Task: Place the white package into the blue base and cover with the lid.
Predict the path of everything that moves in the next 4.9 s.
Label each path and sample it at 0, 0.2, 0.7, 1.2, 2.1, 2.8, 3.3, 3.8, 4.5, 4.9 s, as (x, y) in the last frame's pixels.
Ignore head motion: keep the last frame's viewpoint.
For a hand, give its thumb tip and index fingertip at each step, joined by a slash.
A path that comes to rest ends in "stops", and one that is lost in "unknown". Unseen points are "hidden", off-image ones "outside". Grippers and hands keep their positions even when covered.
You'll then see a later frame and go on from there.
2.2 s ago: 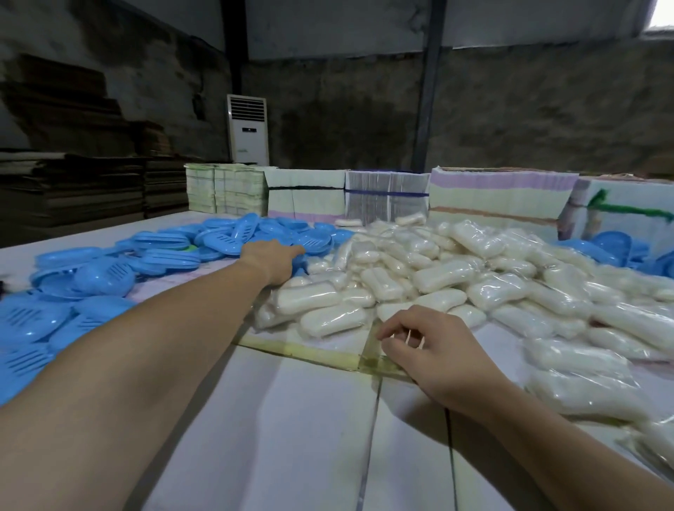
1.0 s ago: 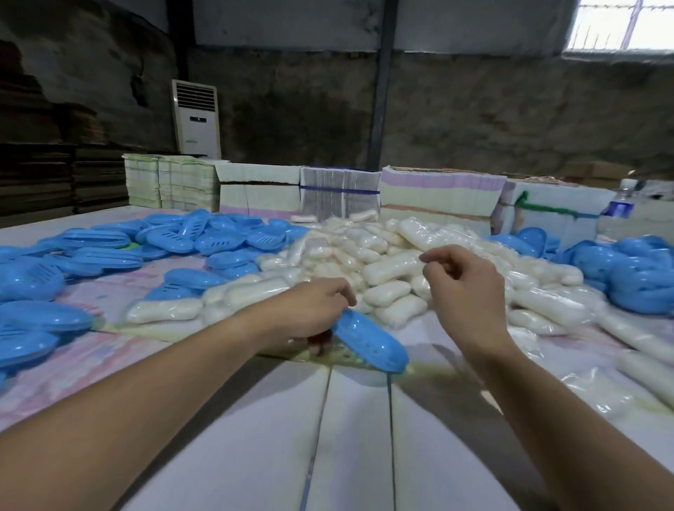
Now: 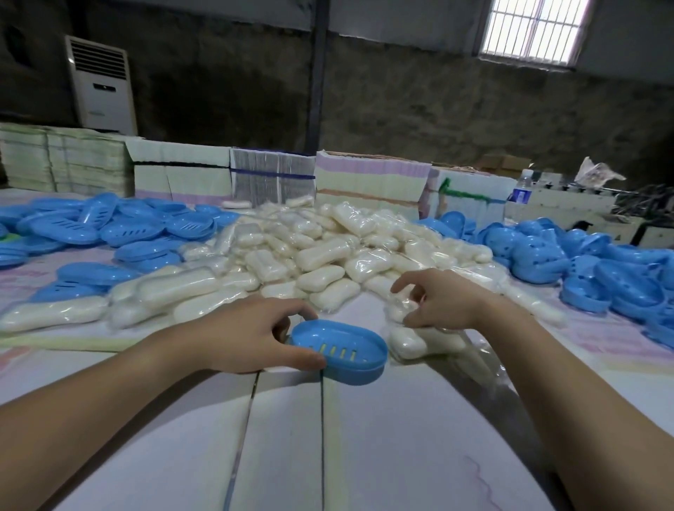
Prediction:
blue slotted soap dish base: (338, 347) (339, 345) (337, 336) (327, 341) (327, 342) (324, 342) (326, 341) (328, 340) (335, 340) (336, 346)
white wrapped soap bar: (402, 307) (405, 277) (328, 312) (325, 326) (325, 327) (341, 327) (345, 327) (350, 326) (336, 326) hidden
blue lid with heart holes: (586, 295) (586, 295) (586, 295) (586, 295) (586, 295) (586, 295) (591, 287) (542, 236) (352, 287) (337, 320)
left hand: (325, 358)/(321, 327) (328, 356)/(319, 327) (327, 351)/(308, 322) (325, 347)/(305, 318) (324, 349)/(302, 319) (308, 353)/(301, 320) unknown
right hand: (402, 320)/(388, 288) (396, 292)/(389, 253) (341, 320)/(346, 285) (355, 326)/(345, 281) (365, 309)/(359, 292) (593, 316)/(599, 286) (588, 318)/(579, 300) (539, 253)/(522, 237) (388, 280)/(370, 255) (378, 288)/(359, 279)

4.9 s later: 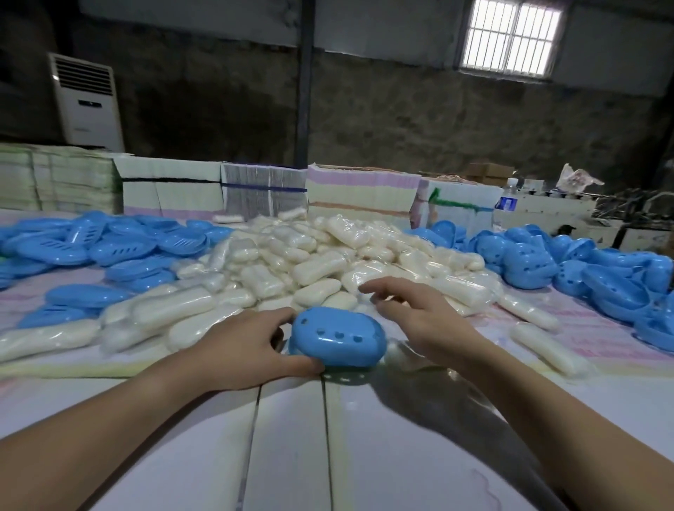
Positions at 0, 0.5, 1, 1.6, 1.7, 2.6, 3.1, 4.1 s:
left hand: (324, 367)/(315, 336) (324, 364)/(318, 330) (323, 368)/(315, 334) (322, 370)/(323, 321) (322, 359)/(323, 318) (322, 346)/(314, 329) (329, 359)/(313, 329) (316, 361)/(306, 329)
right hand: (376, 302)/(357, 293) (348, 347)/(333, 301) (349, 347)/(335, 306) (345, 351)/(335, 310) (348, 343)/(336, 310) (351, 337)/(343, 313) (347, 347)/(333, 312) (344, 343)/(336, 310)

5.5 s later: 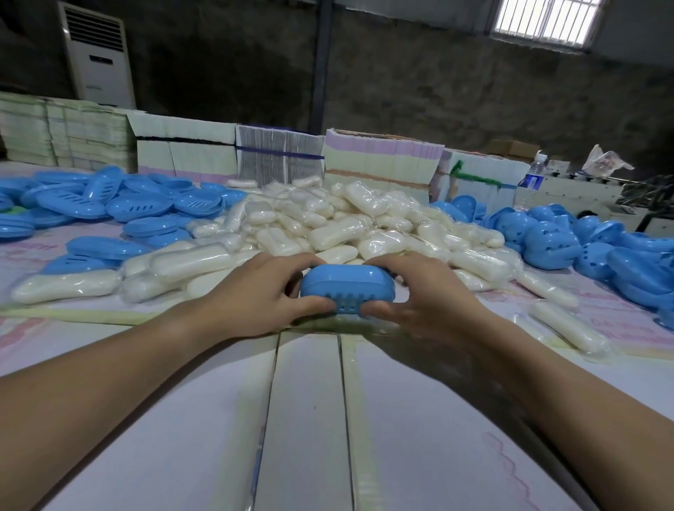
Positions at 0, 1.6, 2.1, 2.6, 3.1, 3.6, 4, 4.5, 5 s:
blue slotted soap dish base: (348, 302) hidden hidden outside stops
blue lid with heart holes: (348, 282) hidden hidden outside stops
blue slotted soap dish base: (108, 249) (108, 249) (108, 249) (108, 249) (108, 249) (115, 235) (119, 224) (125, 210) (317, 298)

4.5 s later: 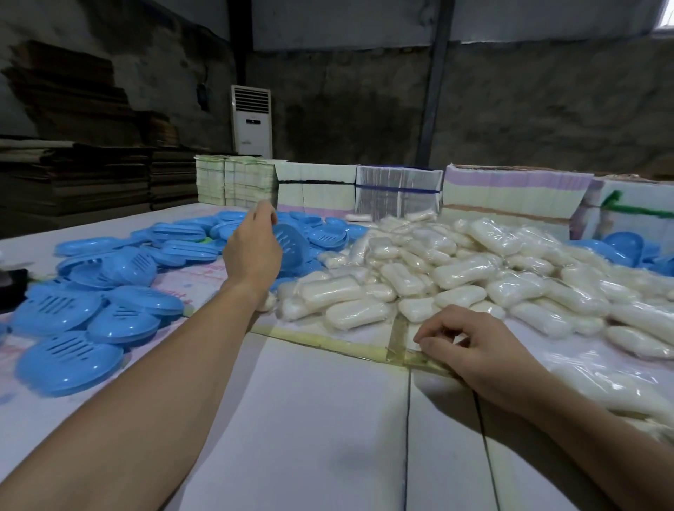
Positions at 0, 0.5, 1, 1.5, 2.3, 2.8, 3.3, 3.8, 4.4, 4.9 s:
blue slotted soap dish base: (289, 247) (450, 340) (474, 358) (475, 357) (473, 363) (474, 365) (471, 363) (467, 361) (476, 361) (466, 359)
white wrapped soap bar: (542, 319) (542, 319) (542, 319) (540, 323) (473, 342) (475, 350) (470, 348) (464, 346) (463, 347) (453, 346)
left hand: (259, 233)/(269, 223) (411, 319)/(425, 299) (458, 371)/(460, 327) (455, 369)/(461, 326) (454, 371)/(459, 318) (453, 372)/(458, 334) (447, 369)/(442, 325) (445, 371)/(440, 333) (444, 373)/(438, 324) unknown
right hand: (421, 341)/(415, 344) (476, 300)/(468, 301) (537, 329)/(564, 320) (540, 337)/(574, 345) (487, 357)/(487, 344) (510, 360)/(517, 351) (511, 359)/(518, 356) (499, 353)/(501, 349) outside outside

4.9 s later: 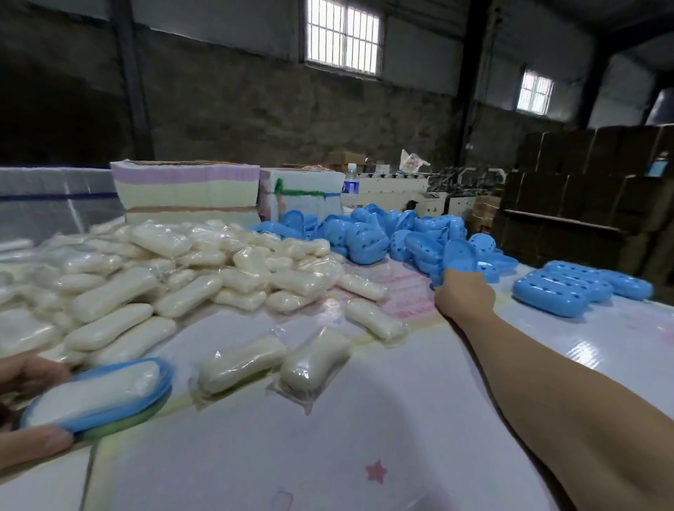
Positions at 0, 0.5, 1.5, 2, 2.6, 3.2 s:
blue slotted soap dish base: (104, 406) (111, 403) (87, 417) (101, 415) (107, 414) (98, 419)
white wrapped soap bar: (99, 392) (106, 390) (85, 399) (69, 407) (50, 415) hidden
blue lid with heart holes: (459, 258) (363, 254) outside outside outside outside
right hand: (440, 286)/(447, 285) (370, 253)/(380, 269) (140, 299)/(188, 326) (129, 335)/(159, 337) (105, 392)/(107, 340) (103, 421)/(78, 347)

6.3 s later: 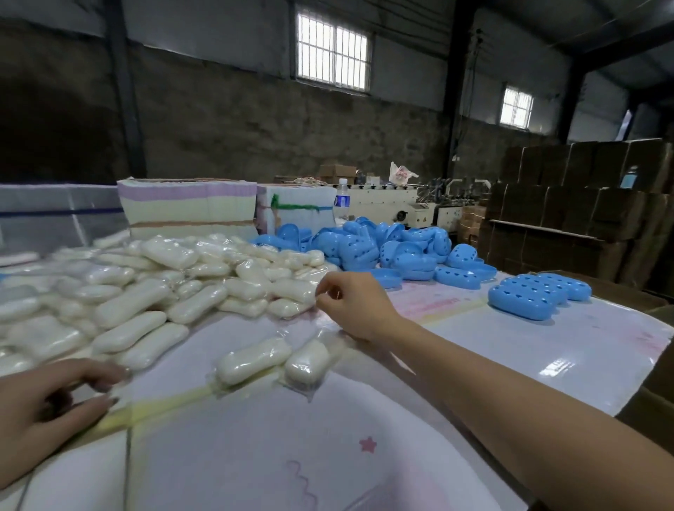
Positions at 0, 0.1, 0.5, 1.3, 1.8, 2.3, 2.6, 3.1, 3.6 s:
blue slotted soap dish base: outside outside outside outside outside (61, 423) (60, 428) (62, 438) (65, 435)
white wrapped soap bar: (155, 346) (155, 346) (155, 346) (155, 346) (155, 346) (155, 346) (137, 353) (138, 355) (128, 366)
right hand: (320, 298)/(316, 301) (265, 306)/(261, 311) (89, 342)/(83, 359) (4, 427)/outside (43, 389)/(12, 398) (167, 311)/(160, 300) (141, 352)/(145, 330) (129, 368)/(147, 326) (133, 371)/(134, 336)

